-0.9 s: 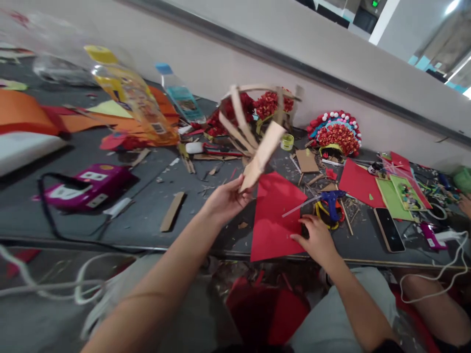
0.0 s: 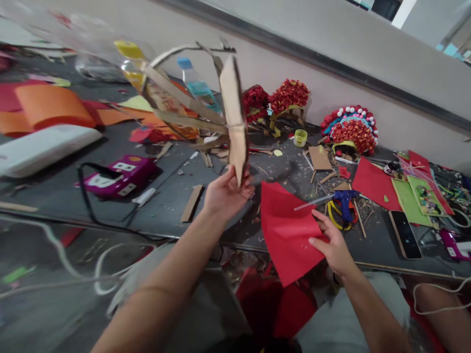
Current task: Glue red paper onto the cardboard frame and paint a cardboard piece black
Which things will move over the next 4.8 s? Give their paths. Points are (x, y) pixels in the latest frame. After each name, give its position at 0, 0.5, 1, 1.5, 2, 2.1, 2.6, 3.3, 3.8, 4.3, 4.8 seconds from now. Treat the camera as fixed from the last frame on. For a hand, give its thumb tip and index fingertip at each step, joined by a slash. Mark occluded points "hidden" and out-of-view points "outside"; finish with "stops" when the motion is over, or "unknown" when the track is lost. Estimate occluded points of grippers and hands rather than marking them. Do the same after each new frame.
fan-shaped cardboard frame: (213, 118) (260, 142) (271, 154) (275, 162) (254, 151) (249, 148) (252, 149) (273, 168) (274, 167) (263, 151) (257, 147)
red paper sheet with cut edge: (289, 230) (364, 208) (327, 191) (320, 191) (339, 176) (349, 167) (347, 167) (318, 193) (309, 197) (311, 197) (309, 205)
left hand: (241, 167)/(242, 171) (279, 189)/(272, 186) (283, 196)/(287, 189) (289, 200)/(293, 191) (271, 186)/(272, 186) (269, 184)/(270, 183) (271, 186)/(272, 180) (285, 202)/(288, 191) (288, 197)/(289, 195) (276, 189)/(274, 182) (278, 195)/(274, 189)
right hand: (311, 240)/(313, 213) (371, 227)/(377, 227) (330, 225)/(339, 207) (320, 224)/(323, 208) (322, 229)/(327, 214) (320, 230)/(325, 217) (320, 232)/(326, 217) (320, 224)/(323, 207) (313, 228)/(313, 211) (319, 222)/(316, 213) (313, 226)/(312, 221)

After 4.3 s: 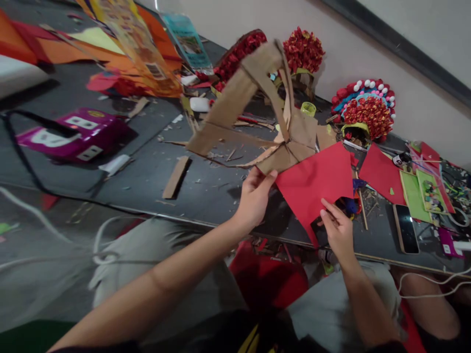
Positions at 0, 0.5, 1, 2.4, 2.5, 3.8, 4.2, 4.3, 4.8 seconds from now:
fan-shaped cardboard frame: (265, 123) (257, 115) (313, 178) (274, 133) (274, 133) (296, 149) (280, 128) (274, 124) (239, 113)
red paper sheet with cut edge: (316, 184) (314, 193) (298, 189) (320, 201) (319, 201) (308, 217) (310, 212) (311, 212) (359, 181)
left hand: (278, 171)/(275, 163) (280, 179)/(276, 171) (310, 219)/(311, 210) (298, 203)/(287, 182) (299, 203)/(288, 183) (292, 204)/(294, 189) (289, 203)/(288, 188) (289, 203)/(286, 190) (278, 184)/(267, 174)
right hand: (322, 212)/(319, 201) (315, 215)/(313, 209) (324, 214)/(323, 204) (291, 247)/(283, 246) (294, 243)/(285, 242) (322, 215)/(321, 208) (318, 216)/(318, 208) (315, 217)/(315, 209) (349, 213)/(352, 202)

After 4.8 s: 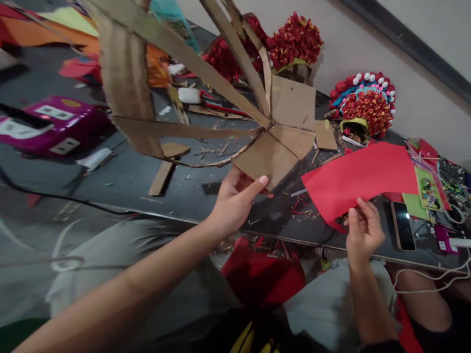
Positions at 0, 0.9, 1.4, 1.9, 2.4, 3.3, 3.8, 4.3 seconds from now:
fan-shaped cardboard frame: (228, 103) (269, 149) (263, 143) (253, 129) (227, 121) (232, 106) (219, 98) (231, 98)
red paper sheet with cut edge: (357, 178) (329, 188) (305, 188) (299, 179) (282, 164) (283, 164) (277, 159) (281, 161)
red and yellow scissors: (352, 204) (352, 204) (352, 204) (352, 204) (352, 204) (337, 199) (394, 215) (436, 196)
left hand: (271, 181)/(261, 170) (284, 194)/(287, 188) (286, 191)/(284, 184) (279, 181)/(274, 178) (260, 166)/(256, 165) (268, 166)/(260, 166) (259, 158)/(254, 159) (270, 160)/(260, 163)
right hand: (347, 211)/(350, 199) (332, 208)/(337, 201) (313, 216)/(313, 206) (311, 215)/(312, 201) (344, 212)/(353, 208) (346, 210)/(349, 211) (413, 226)/(424, 231) (442, 203)/(453, 206)

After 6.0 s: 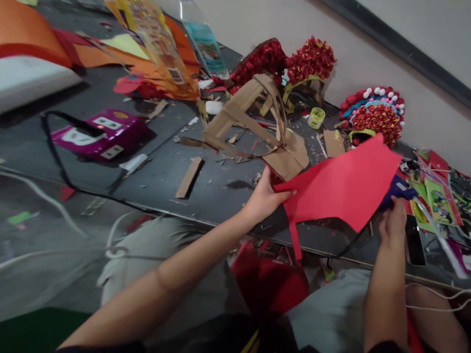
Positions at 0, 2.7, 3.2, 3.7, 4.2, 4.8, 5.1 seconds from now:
fan-shaped cardboard frame: (261, 132) (301, 141) (296, 152) (298, 158) (307, 155) (310, 166) (310, 167)
red paper sheet with cut edge: (340, 186) (311, 208) stops
blue hot glue gun: (396, 192) (342, 194) (342, 194) (339, 196) (347, 189) (336, 203) (334, 204)
left hand: (299, 189)/(286, 165) (298, 183)/(289, 188) (300, 185)/(294, 179) (291, 172)/(290, 175) (295, 167)/(292, 170) (301, 185)/(301, 185) (304, 188)/(301, 186)

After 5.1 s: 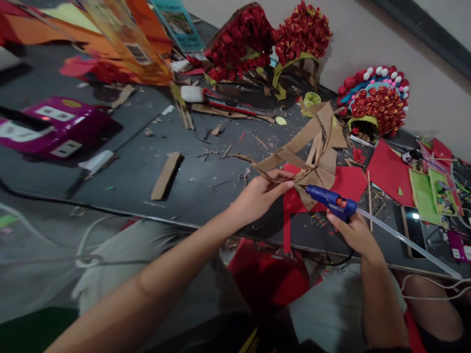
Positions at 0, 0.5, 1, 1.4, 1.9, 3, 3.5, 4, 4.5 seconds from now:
fan-shaped cardboard frame: (305, 160) (308, 159) (306, 159) (306, 159) (310, 159) (309, 161) (313, 160) (295, 152) (291, 152)
blue hot glue gun: (333, 200) (337, 197) (339, 199) (348, 196) (345, 191) (338, 207) (342, 207) (349, 199) (332, 199)
left hand: (298, 184)/(296, 181) (296, 184)/(296, 180) (293, 183)/(295, 180) (292, 182)/(293, 180) (293, 185)/(295, 180) (293, 184)/(293, 180) (294, 183)/(294, 178) (281, 177)/(261, 195) (359, 286)/(354, 271)
right hand: (329, 215)/(326, 211) (333, 212)/(331, 210) (336, 212)/(337, 216) (345, 211)/(344, 210) (340, 206)/(340, 210) (335, 221)/(336, 220) (336, 221)/(344, 229) (343, 214)/(336, 213) (329, 211)/(331, 197)

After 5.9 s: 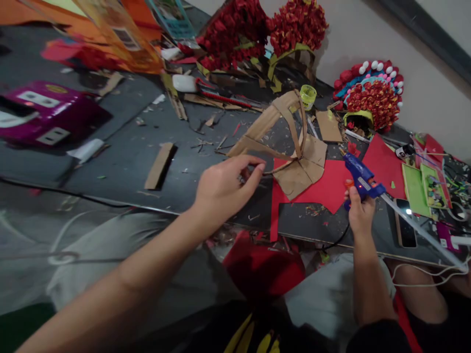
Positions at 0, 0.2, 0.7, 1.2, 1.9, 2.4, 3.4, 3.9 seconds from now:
blue hot glue gun: (361, 176) (335, 180) (320, 179) (328, 185) (347, 184) (318, 194) stops
left hand: (263, 170)/(264, 170) (255, 172)/(252, 168) (264, 178)/(265, 176) stops
right hand: (350, 188)/(345, 185) (331, 190)/(327, 191) (318, 191)/(318, 192) (325, 196)/(326, 188) (339, 197)/(338, 197) (317, 206)/(317, 193) stops

